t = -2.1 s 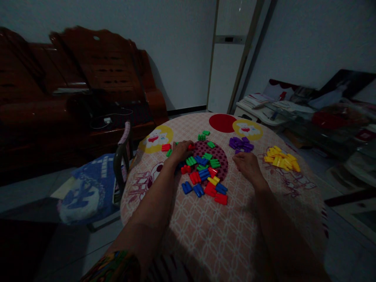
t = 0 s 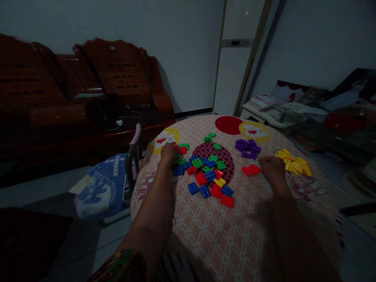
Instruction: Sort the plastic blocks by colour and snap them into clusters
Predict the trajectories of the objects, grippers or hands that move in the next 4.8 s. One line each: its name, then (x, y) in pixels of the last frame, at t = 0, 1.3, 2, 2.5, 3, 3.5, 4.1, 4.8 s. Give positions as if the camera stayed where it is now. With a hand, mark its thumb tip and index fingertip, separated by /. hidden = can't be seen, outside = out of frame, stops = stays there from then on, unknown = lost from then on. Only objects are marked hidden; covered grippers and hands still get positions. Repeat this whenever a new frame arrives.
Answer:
red plastic block: (176, 147) (259, 166) stops
red plastic block: (183, 150) (183, 150) (183, 150) (183, 150) (183, 150) (192, 149) (208, 146) (225, 163)
left hand: (178, 149)/(176, 147) (181, 150)/(177, 149) (180, 154)/(179, 148) (201, 147)/(200, 141) (223, 156)/(224, 151) (184, 150)/(182, 144) (208, 146)/(207, 148) (228, 157)/(221, 158)
right hand: (260, 159)/(259, 163) (261, 163)/(262, 168) (262, 156)/(260, 160) (234, 158)/(233, 164) (222, 161)/(224, 165) (231, 161)/(230, 159) (226, 160)/(224, 161) (222, 163)/(225, 168)

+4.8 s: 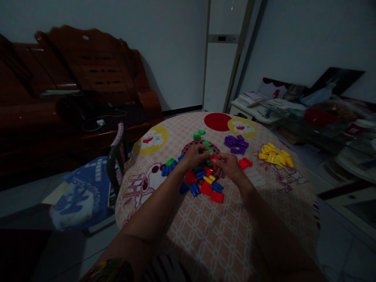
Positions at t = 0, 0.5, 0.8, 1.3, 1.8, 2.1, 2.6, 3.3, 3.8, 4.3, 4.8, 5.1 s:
red plastic block: (214, 160) (242, 157) (237, 159) stops
red plastic block: (182, 170) (182, 170) (182, 170) (182, 170) (204, 160) (217, 159) (244, 173) stops
red plastic block: (190, 177) (190, 177) (190, 177) (190, 177) (190, 177) (190, 177) (190, 177) (188, 179) (210, 162) (263, 167) (253, 168) (252, 168)
left hand: (216, 154)/(210, 156) (174, 145)/(173, 144) (171, 149)/(172, 150) (183, 169)/(185, 166) (203, 157)/(201, 158) (215, 159)/(216, 159) (187, 145)/(187, 144) (191, 180)/(194, 174) (211, 162)/(210, 161) (213, 160)/(213, 157) stops
right hand: (210, 161)/(214, 165) (240, 157)/(241, 157) (240, 158)/(240, 158) (237, 154)/(235, 155) (209, 163)/(209, 158) (216, 162)/(216, 163) (249, 173)/(249, 176) (240, 160)/(239, 159) (213, 162)/(213, 165) (263, 167)/(265, 168) (257, 162)/(252, 164) (256, 159)/(252, 161)

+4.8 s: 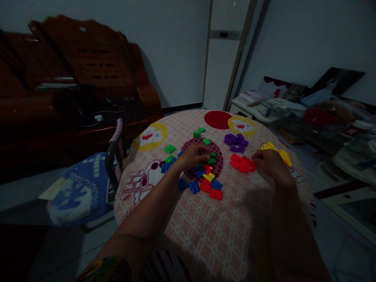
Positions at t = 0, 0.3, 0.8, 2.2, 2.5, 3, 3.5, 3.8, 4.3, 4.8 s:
red plastic block: (208, 168) (208, 168) (209, 170) (207, 157) (216, 159) (246, 152) hidden hidden hidden hidden
red plastic block: hidden hidden hidden hidden (217, 167) (217, 167) (223, 161) (226, 162) (231, 164) (232, 163)
left hand: (211, 158)/(211, 154) (210, 158)/(210, 155) (208, 168)/(212, 167) (208, 156)/(209, 152) (219, 166)/(217, 158) (212, 153)/(212, 149) (206, 151)/(208, 149) (206, 151)/(208, 149) (205, 151)/(207, 149) (200, 148)/(201, 146)
right hand: (256, 161)/(252, 162) (255, 158)/(251, 159) (249, 152)/(246, 153) (213, 160)/(211, 161) (216, 162)/(212, 160) (249, 150)/(250, 149) (228, 159)/(225, 156) (223, 160)/(219, 159) (233, 158)/(232, 160) (210, 183)/(211, 184)

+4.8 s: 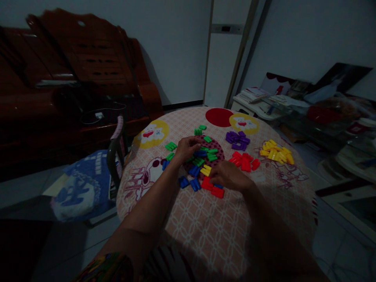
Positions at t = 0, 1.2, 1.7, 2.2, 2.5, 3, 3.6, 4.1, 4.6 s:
red plastic block: (207, 183) (240, 170) (242, 170) (242, 170) (242, 170) (242, 170) (242, 170) (242, 170) hidden
red plastic block: (217, 192) (217, 192) (217, 192) (214, 192) (218, 189) (246, 159) (247, 159) (247, 159) hidden
left hand: (201, 146)/(202, 144) (200, 146)/(200, 144) (200, 145)/(200, 144) (198, 144)/(199, 143) (197, 144)/(198, 143) (198, 145)/(198, 144) (197, 145)/(198, 144) (183, 143)/(185, 140) (175, 140)/(177, 138)
right hand: (211, 181)/(212, 182) (241, 168)/(244, 168) (243, 162)/(244, 163) (213, 193)/(210, 189) (219, 187)/(215, 186) (249, 158)/(247, 158) (254, 153)/(252, 155) (269, 150)/(266, 153) (205, 168)/(205, 165)

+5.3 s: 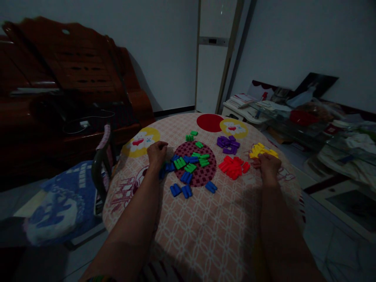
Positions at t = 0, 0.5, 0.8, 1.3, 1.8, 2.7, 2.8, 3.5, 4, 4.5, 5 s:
blue plastic block: (211, 186) (211, 186) (211, 186) (213, 182) (273, 169) (276, 189) stops
blue plastic block: (186, 178) (186, 178) (186, 178) (186, 178) (186, 178) (186, 178) (186, 179) (207, 170) (219, 170) (275, 170) (274, 171)
left hand: (165, 147)/(168, 145) (171, 148)/(174, 145) (181, 150)/(185, 147) (184, 161)/(184, 157) (184, 160)/(187, 156) (204, 166)/(208, 163) (196, 167)/(197, 165) (207, 172)/(208, 162) (214, 167)/(212, 158) (197, 155)/(198, 151) (195, 153)/(195, 150)

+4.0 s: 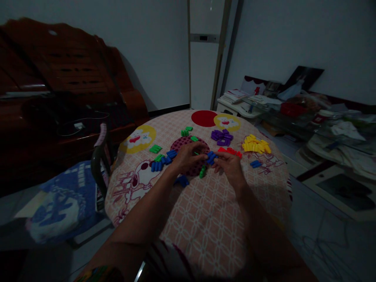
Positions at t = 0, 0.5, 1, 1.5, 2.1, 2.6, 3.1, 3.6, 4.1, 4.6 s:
blue plastic block: (211, 158) (265, 158) (264, 158) (263, 158) (263, 158) (265, 159) (265, 159) (265, 159) (265, 159) hidden
blue plastic block: (190, 153) (190, 153) (190, 153) (190, 153) (190, 153) (191, 154) (205, 153) (273, 150) (269, 160) hidden
blue plastic block: (172, 154) (172, 154) (172, 154) (172, 154) (172, 154) (172, 154) (172, 154) (177, 155) (181, 155) (182, 150)
left hand: (207, 157)/(206, 149) (191, 147)/(192, 144) (189, 146)/(190, 143) (189, 145)/(190, 143) (186, 145)/(187, 143) (186, 156)/(189, 152) (201, 154)/(202, 154) (186, 151)/(189, 145) (179, 155)/(184, 153) (183, 151)/(181, 148)
right hand: (216, 158)/(214, 154) (270, 161)/(269, 156) (258, 161)/(260, 160) (260, 162)/(262, 163) (263, 159)/(265, 158) (240, 154)/(239, 154) (217, 157)/(216, 154) (273, 152)/(272, 151) (275, 159)/(273, 160) (256, 148)/(253, 145)

